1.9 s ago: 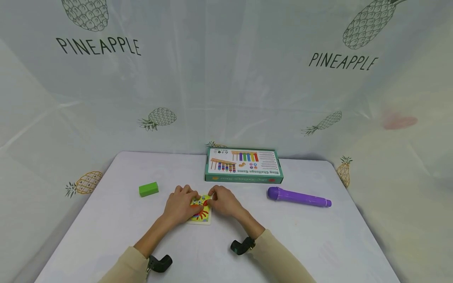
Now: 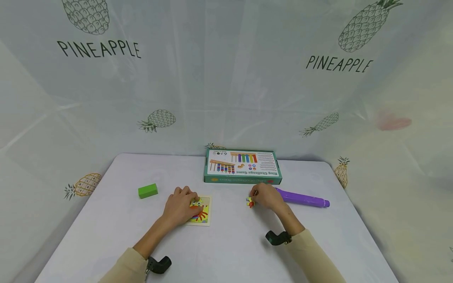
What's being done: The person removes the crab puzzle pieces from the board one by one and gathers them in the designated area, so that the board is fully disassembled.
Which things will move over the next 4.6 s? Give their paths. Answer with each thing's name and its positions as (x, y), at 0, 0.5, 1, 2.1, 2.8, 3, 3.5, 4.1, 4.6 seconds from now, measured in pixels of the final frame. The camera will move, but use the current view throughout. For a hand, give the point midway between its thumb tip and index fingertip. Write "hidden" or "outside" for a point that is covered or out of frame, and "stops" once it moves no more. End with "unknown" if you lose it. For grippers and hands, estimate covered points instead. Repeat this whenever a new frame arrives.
right hand: (253, 201) (253, 201) (253, 201) (252, 201) (221, 205) (211, 206) (205, 207) stops

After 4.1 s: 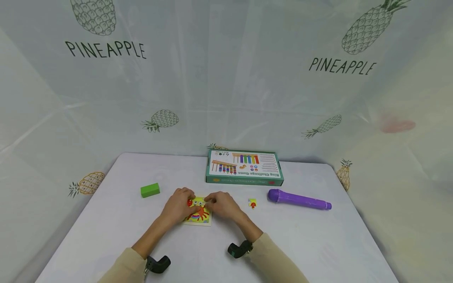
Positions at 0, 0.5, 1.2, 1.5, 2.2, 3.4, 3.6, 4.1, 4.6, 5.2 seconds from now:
yellow puzzle piece with crab eyes: (199, 202) (199, 202) (198, 201) (198, 201) (204, 199) (239, 201) stops
right hand: (205, 207) (205, 205) (204, 204) (203, 205) (210, 201) (243, 200) stops

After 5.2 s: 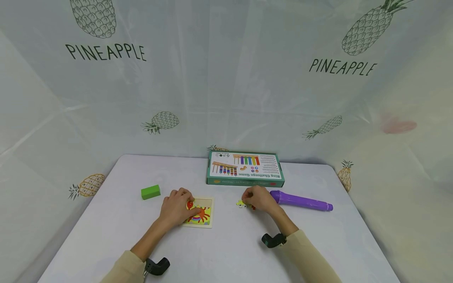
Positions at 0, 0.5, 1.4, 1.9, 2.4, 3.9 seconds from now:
right hand: (244, 203) (243, 203) (242, 202) (221, 204) (200, 208) (195, 206)

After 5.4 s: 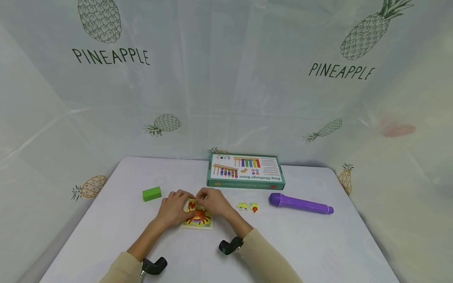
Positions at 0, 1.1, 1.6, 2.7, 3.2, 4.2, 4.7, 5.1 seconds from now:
yellow puzzle piece with red crab claw: (192, 204) (208, 206) (223, 204) (231, 206) stops
right hand: (195, 204) (210, 203) (225, 202) (234, 204) (234, 205) (234, 205) (226, 205) (215, 213)

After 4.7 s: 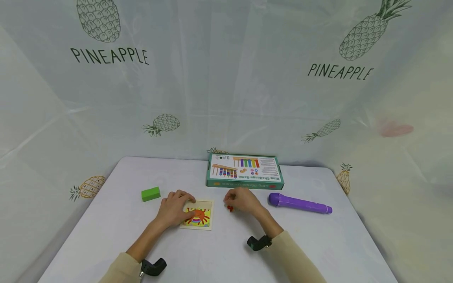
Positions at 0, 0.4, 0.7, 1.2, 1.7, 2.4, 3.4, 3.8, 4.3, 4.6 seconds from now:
yellow puzzle piece with crab legs: (207, 215) (207, 215) (207, 215) (206, 214) (207, 215) (206, 214) (205, 214) (218, 211) (244, 213) (251, 217)
left hand: (195, 211) (197, 214) (197, 214) (199, 217) (200, 219) stops
right hand: (226, 205) (214, 213) (208, 218) (208, 219) (208, 219) (208, 218) (210, 215) (222, 213) (248, 213) (255, 216)

